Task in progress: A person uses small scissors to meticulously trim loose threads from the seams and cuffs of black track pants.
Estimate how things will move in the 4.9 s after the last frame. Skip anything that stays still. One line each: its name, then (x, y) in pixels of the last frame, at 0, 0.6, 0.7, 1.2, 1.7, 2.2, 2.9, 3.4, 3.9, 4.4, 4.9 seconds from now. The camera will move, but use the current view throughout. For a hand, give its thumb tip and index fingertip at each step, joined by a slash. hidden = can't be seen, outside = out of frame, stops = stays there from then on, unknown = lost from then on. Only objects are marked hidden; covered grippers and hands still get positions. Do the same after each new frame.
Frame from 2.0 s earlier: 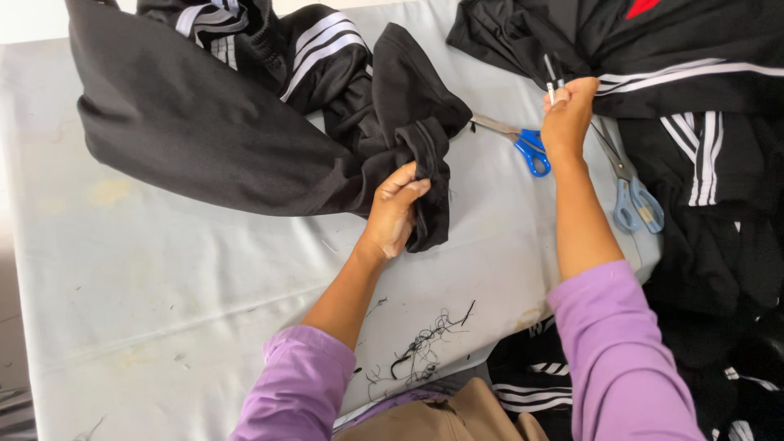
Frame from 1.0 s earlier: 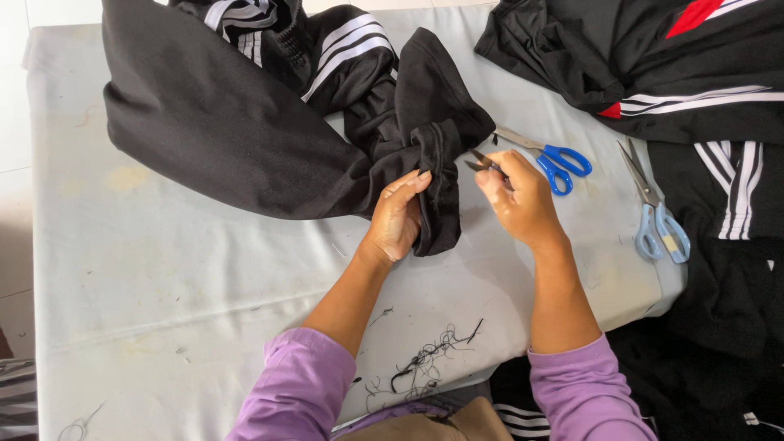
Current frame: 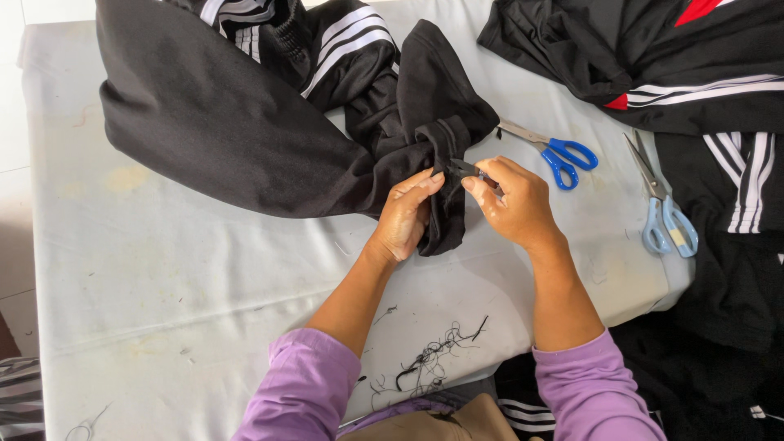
small thread snips: (472, 172) (476, 170) (473, 172) (465, 177) (489, 186) (493, 284) (499, 171) (495, 176) (491, 172) (496, 173) (483, 175)
left hand: (442, 182)/(448, 168) (425, 178)/(432, 171) (426, 178)/(432, 172) (433, 182)/(440, 174) (433, 180)/(441, 174) (437, 182)/(444, 172) (444, 183)/(447, 166) (448, 182)/(454, 167) (443, 178)/(450, 163) (428, 175)/(438, 162) (436, 174)/(446, 160)
right hand: (466, 179)/(475, 174) (468, 178)/(479, 172) (467, 180)/(478, 173) (461, 181)/(470, 178) (452, 199)/(468, 171) (481, 303)/(469, 304) (477, 166)/(474, 173) (471, 174)/(467, 184) (470, 171)/(474, 178) (479, 179)/(488, 170) (467, 182)/(480, 168)

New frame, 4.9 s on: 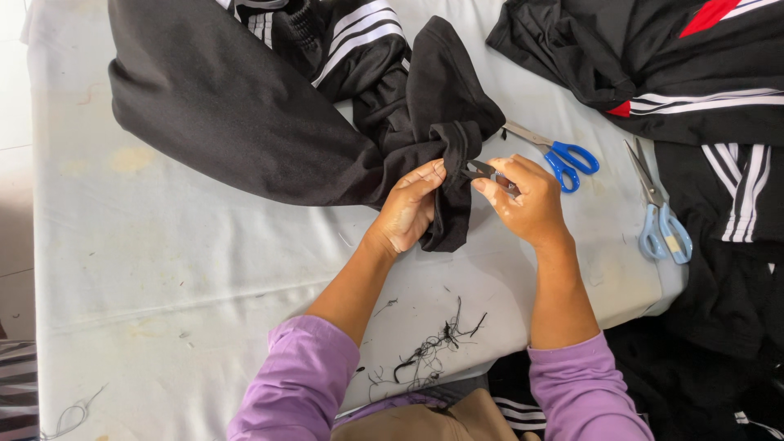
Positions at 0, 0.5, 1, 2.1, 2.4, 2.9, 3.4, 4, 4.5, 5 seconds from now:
black track pants with white stripes: (307, 119) (308, 119) (308, 119) (307, 121) (307, 121) (306, 122) (308, 120) (307, 120) (302, 132) (297, 146)
small thread snips: (490, 174) (491, 173) (492, 187) (516, 159) (512, 160) (515, 183) (499, 175) (486, 179) (475, 222) (480, 181)
left hand: (443, 171)/(453, 158) (449, 174)/(459, 161) (450, 186)/(467, 160) (469, 197)/(468, 164) (471, 192)/(465, 174) (465, 190)/(464, 171) (462, 180)/(460, 170) (463, 182)/(460, 172) (457, 172)/(455, 161) (440, 172)/(449, 170)
right hand: (475, 179)/(487, 167) (479, 174)/(485, 173) (467, 182)/(483, 172) (493, 166)/(488, 168) (492, 160)/(488, 168) (490, 189)/(491, 197) (487, 184)/(495, 175) (481, 183)/(485, 178) (460, 225)/(463, 222) (444, 318)/(440, 327)

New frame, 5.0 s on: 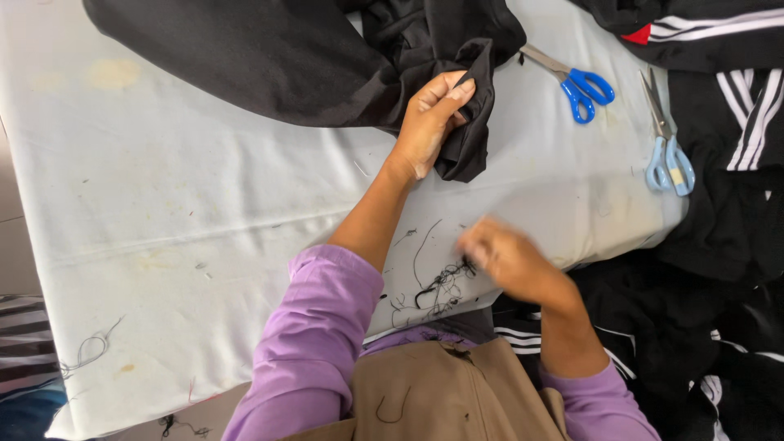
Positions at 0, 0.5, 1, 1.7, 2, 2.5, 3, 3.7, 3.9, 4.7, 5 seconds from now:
black track pants with white stripes: (312, 55) (302, 22) (314, 20) (327, 16) (331, 9) (321, 16) (325, 15) (307, 12) (314, 13) (326, 16) (328, 15)
small thread snips: (507, 101) (521, 41) (512, 59) (551, 65) (535, 70) (526, 88) (497, 108) (496, 97) (488, 96) (545, 69) (540, 79)
left hand: (471, 86)/(479, 84) (434, 49)/(440, 43) (415, 65)/(422, 64) (445, 120)/(458, 80) (504, 133)/(506, 108) (459, 83)/(463, 87) (447, 71)/(453, 69) (348, 52)/(374, 45) (363, 56)/(384, 50) (466, 87)/(468, 94) (496, 124)/(465, 156)
right hand: (468, 244)/(461, 254) (482, 44)/(481, 40) (484, 64)/(489, 60) (521, 59)/(514, 66) (507, 70)/(498, 68) (489, 99)/(500, 84) (473, 98)/(496, 76) (470, 108)/(458, 111) (453, 112)/(444, 107) (513, 65)/(500, 62) (509, 73)/(484, 79)

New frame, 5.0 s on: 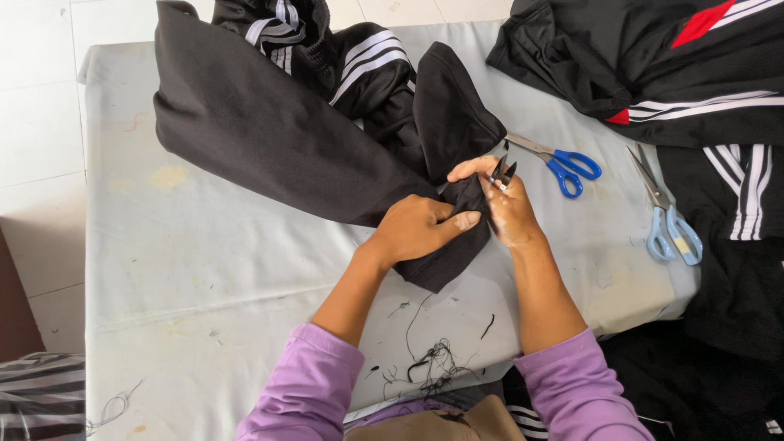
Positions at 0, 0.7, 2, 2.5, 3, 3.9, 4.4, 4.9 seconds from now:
small thread snips: (502, 176) (483, 179) (484, 198) (502, 192) (490, 172) (488, 187) (508, 184) (504, 187)
left hand: (469, 212)/(447, 239) (428, 162)/(431, 178) (429, 163)/(428, 147) (455, 186)/(452, 195) (432, 172)/(433, 170) (447, 172)/(430, 191) (451, 180)/(446, 188) (444, 179)/(445, 167)
right hand: (475, 173)/(456, 176) (455, 180)/(454, 182) (453, 186)/(465, 167) (473, 173)/(471, 168) (487, 176)/(489, 142) (473, 178)/(472, 155) (474, 183)/(488, 154) (497, 185)/(478, 195)

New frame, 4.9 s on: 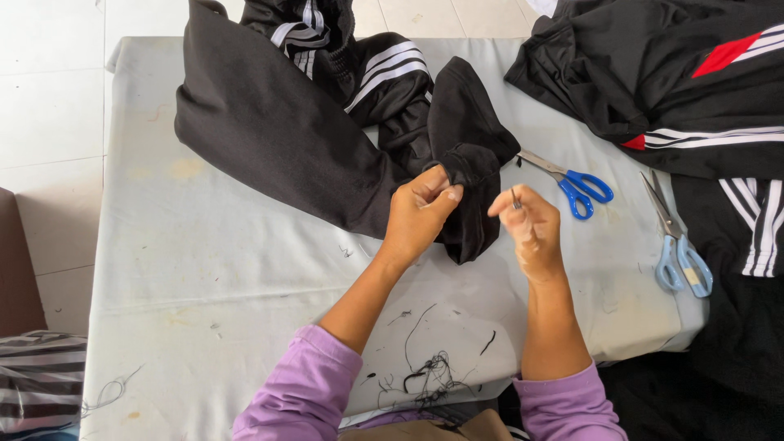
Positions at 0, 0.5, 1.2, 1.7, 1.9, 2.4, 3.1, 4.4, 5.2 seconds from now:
black track pants with white stripes: (339, 142) (341, 144) (341, 144) (346, 153) (347, 154) (350, 145) (342, 133) (310, 104) (359, 120)
small thread snips: (517, 205) (500, 199) (518, 181) (524, 176) (519, 175) (526, 171) (553, 201) stops
scissors with dark blue handles: (567, 178) (567, 178) (567, 178) (567, 178) (567, 178) (567, 178) (572, 173) (444, 153) (490, 160)
left hand: (457, 192)/(459, 180) (462, 201)/(466, 182) (466, 197)/(471, 182) (380, 243)/(379, 221) (358, 248)/(349, 237) (444, 286)/(433, 261) (408, 164)/(412, 157) (391, 97)/(376, 74) (440, 133)/(439, 89)
right hand: (511, 203)/(490, 210) (486, 193)/(488, 204) (513, 185)/(508, 192) (502, 173)/(503, 181) (498, 171)/(501, 179) (510, 171)/(501, 186) (592, 195)/(592, 178) (427, 204)/(456, 184) (480, 203)/(503, 192)

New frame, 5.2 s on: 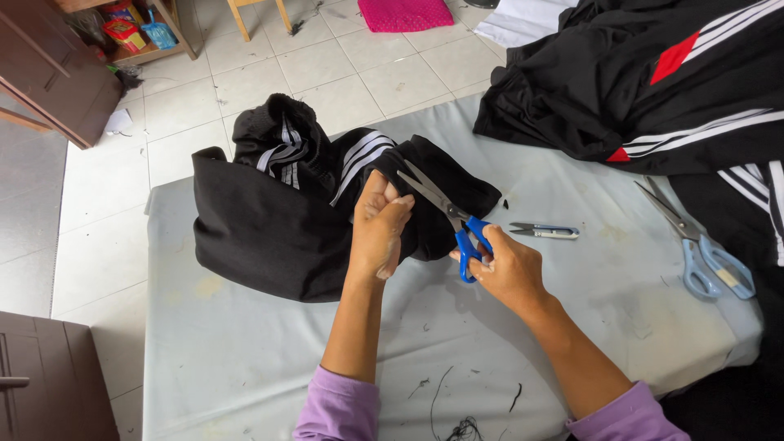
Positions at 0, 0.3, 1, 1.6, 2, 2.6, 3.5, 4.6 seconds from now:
black track pants with white stripes: (333, 211) (333, 214) (349, 239) (348, 235) (350, 229) (342, 229) (340, 226) (316, 224)
scissors with dark blue handles: (456, 217) (476, 256) (531, 348) (538, 356) (541, 367) (539, 370) (550, 371) (535, 321)
left hand: (407, 203)/(397, 166) (419, 231)/(409, 196) (482, 321)/(481, 278) (493, 330)/(488, 286) (490, 315)/(479, 270) (488, 328)/(476, 286) (493, 336)/(481, 287) (333, 267)/(336, 256)
right hand: (462, 256)/(479, 242) (482, 293)/(497, 281) (532, 388)/(560, 401) (559, 400)/(565, 401) (559, 420)/(571, 404) (554, 422)/(569, 405) (540, 410)/(567, 417) (519, 377)/(524, 362)

